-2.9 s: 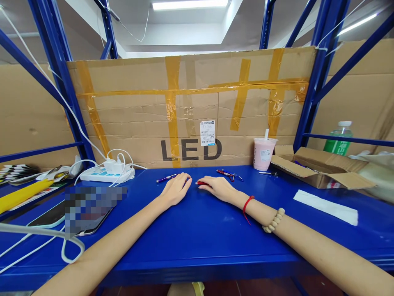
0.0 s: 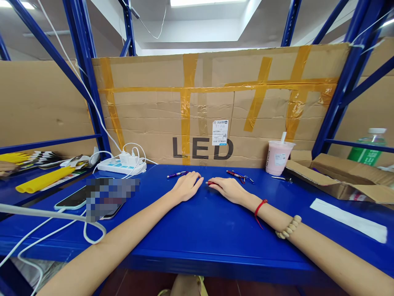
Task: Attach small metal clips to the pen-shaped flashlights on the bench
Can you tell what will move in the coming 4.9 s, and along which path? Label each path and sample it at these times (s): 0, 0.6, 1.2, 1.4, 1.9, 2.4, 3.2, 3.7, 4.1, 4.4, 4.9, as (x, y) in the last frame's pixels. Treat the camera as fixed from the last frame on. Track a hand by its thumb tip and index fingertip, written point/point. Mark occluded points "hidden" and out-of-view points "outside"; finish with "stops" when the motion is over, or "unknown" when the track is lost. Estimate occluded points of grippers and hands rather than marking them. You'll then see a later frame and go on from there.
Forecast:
red pen flashlight: (212, 183) (218, 178) (235, 172) hidden hidden hidden hidden hidden hidden hidden hidden
purple pen flashlight: (177, 174) (177, 174) (177, 174) (180, 173) (198, 175) (211, 186) (208, 183) (211, 183) (214, 182) stops
left hand: (203, 178)/(202, 182) (202, 177)/(201, 182) (196, 178)/(193, 179) (185, 178)/(178, 175) (193, 181)/(198, 184) (206, 187)/(209, 185) (204, 184)/(206, 183) (204, 184)/(205, 184) (203, 185)/(205, 184) (201, 180)/(202, 181) (201, 178)/(201, 180)
right hand: (211, 185)/(207, 185) (225, 179)/(221, 180) (241, 178)/(235, 178) (237, 179)/(231, 175) (216, 184)/(210, 180) (209, 189)/(207, 186) (214, 183)/(210, 185) (211, 186)/(210, 186) (212, 181)/(213, 183) (211, 183)/(212, 181) (211, 184)/(211, 180)

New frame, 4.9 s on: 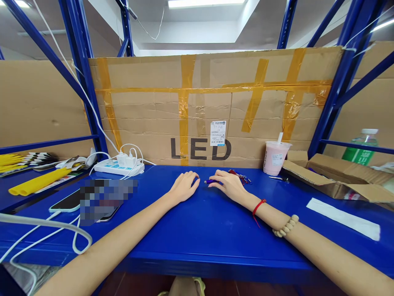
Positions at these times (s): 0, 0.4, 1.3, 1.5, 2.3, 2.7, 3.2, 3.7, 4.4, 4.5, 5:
purple pen flashlight: (212, 181) (212, 182) (212, 181) (215, 179) (231, 173) hidden hidden hidden hidden hidden (207, 186)
bunch of red and purple pen flashlights: (239, 175) (239, 175) (239, 175) (239, 175) (233, 174) (230, 173) (230, 175) (211, 181) (207, 183) (207, 184) (205, 180)
left hand: (200, 179)/(199, 180) (198, 176)/(200, 178) (201, 178)/(201, 181) (201, 178)/(200, 181) (201, 178)/(200, 181) (202, 178)/(200, 181) (202, 179)/(200, 182) (203, 182)/(204, 179) (202, 184)/(204, 184) (201, 183)/(202, 184) (204, 185)/(206, 185)
right hand: (209, 185)/(209, 180) (210, 185)/(210, 181) (211, 184)/(210, 180) (218, 182)/(216, 179) (231, 179)/(227, 180) (231, 178)/(224, 176) (231, 177)/(231, 174) (215, 186)/(209, 181) (211, 187)/(212, 185) (212, 186)/(212, 185) (213, 185)/(207, 184)

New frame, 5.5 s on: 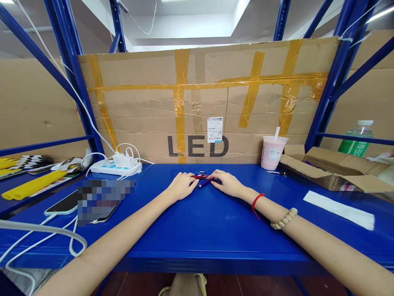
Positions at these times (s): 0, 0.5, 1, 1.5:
bunch of red and purple pen flashlights: (199, 176) (191, 172) (189, 172) (185, 172)
left hand: (199, 180)/(200, 181) (190, 175)/(186, 181) (190, 178)/(190, 176) (187, 176)/(184, 182)

